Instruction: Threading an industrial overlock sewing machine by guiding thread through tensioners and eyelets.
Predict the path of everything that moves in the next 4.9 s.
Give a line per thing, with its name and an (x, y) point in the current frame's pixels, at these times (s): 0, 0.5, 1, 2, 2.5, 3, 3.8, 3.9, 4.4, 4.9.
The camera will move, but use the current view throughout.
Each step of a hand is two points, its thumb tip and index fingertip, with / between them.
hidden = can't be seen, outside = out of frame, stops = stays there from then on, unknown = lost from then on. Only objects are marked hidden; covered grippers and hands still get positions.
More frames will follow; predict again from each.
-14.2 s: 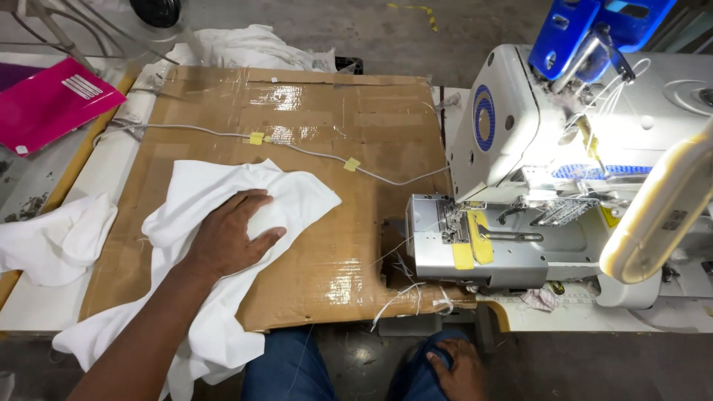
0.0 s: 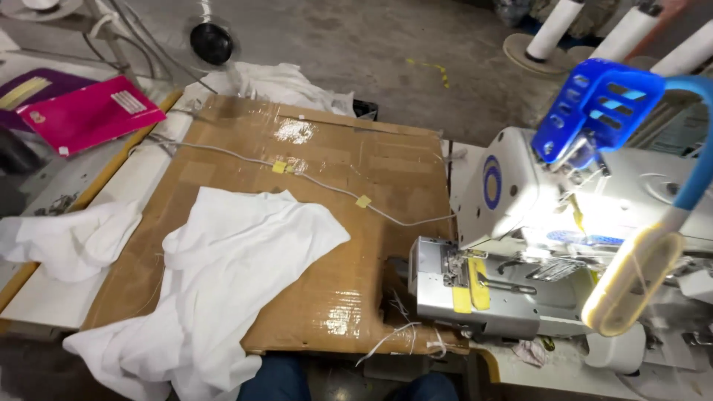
white sewing thread: hidden hidden hidden (530, 276) (522, 291) (559, 230) (532, 235) (532, 234) (533, 232) (546, 234)

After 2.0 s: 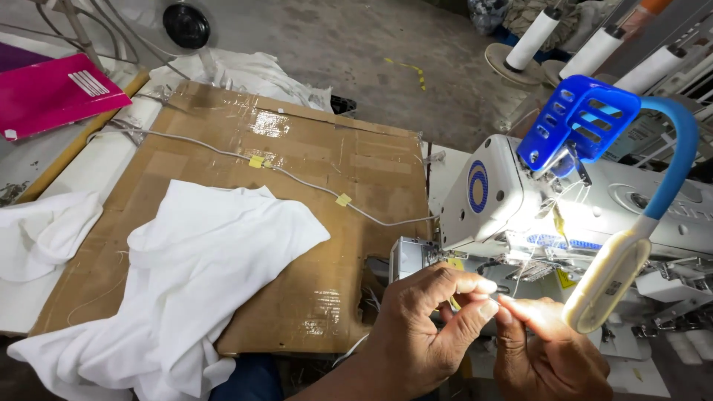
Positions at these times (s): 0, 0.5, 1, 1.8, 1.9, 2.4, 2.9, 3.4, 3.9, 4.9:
white sewing thread: (515, 285) (506, 300) (539, 242) (516, 246) (516, 245) (517, 244) (528, 246) (531, 240) (526, 240) (537, 240)
left hand: (488, 302)/(490, 297) (490, 305)/(492, 316) (479, 293)/(481, 290) (486, 263)/(486, 254) (489, 257)/(487, 250) (494, 242)/(499, 242) (495, 243)/(485, 241) (484, 275)/(481, 265) (496, 251)/(495, 241) (470, 272)/(469, 267)
right hand: (503, 303)/(505, 299) (532, 286)/(528, 291) (556, 234)/(568, 279) (541, 226)/(557, 279) (534, 229)/(548, 268) (536, 236)/(544, 268) (556, 244)/(563, 260) (550, 230)/(569, 267) (556, 232)/(572, 259) (557, 225)/(568, 254)

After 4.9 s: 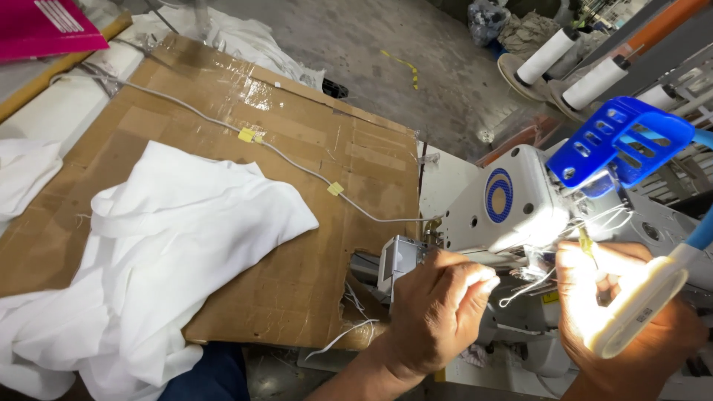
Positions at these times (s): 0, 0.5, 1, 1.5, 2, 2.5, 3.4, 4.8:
left hand: (487, 278)/(485, 272) (500, 266)/(497, 258) (518, 253)/(487, 235) (501, 260)/(479, 239) (516, 253)/(513, 249) (508, 253)/(507, 250) (505, 270)/(447, 226) (510, 253)/(488, 225)
right hand: (571, 240)/(578, 269) (575, 248)/(571, 273) (579, 242)/(561, 266) (561, 241)/(562, 257) (566, 237)/(560, 271) (564, 245)/(565, 271) (558, 251)/(578, 308) (570, 256)/(571, 282)

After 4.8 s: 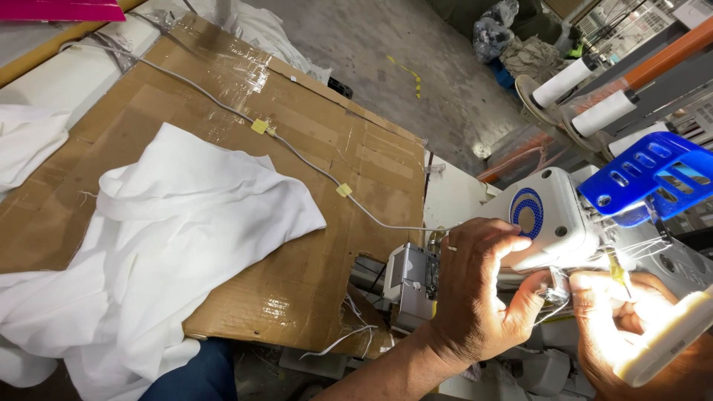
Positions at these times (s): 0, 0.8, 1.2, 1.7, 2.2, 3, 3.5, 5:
white sewing thread: (566, 278) (561, 274) (556, 275) (532, 279) (523, 284) (512, 310) (501, 301) (493, 297)
left hand: (543, 273)/(521, 243) (541, 271)/(539, 271) (530, 265)/(525, 266) (512, 274)/(507, 274) (499, 281)/(497, 277) (429, 260)/(413, 246) (420, 268)/(411, 239) (424, 279)/(435, 271)
right hand: (586, 279)/(585, 305) (580, 275)/(584, 310) (583, 270)/(603, 329) (517, 325)/(517, 310) (523, 286)/(508, 285) (498, 327)/(487, 322) (470, 326)/(465, 328) (465, 325)/(463, 326)

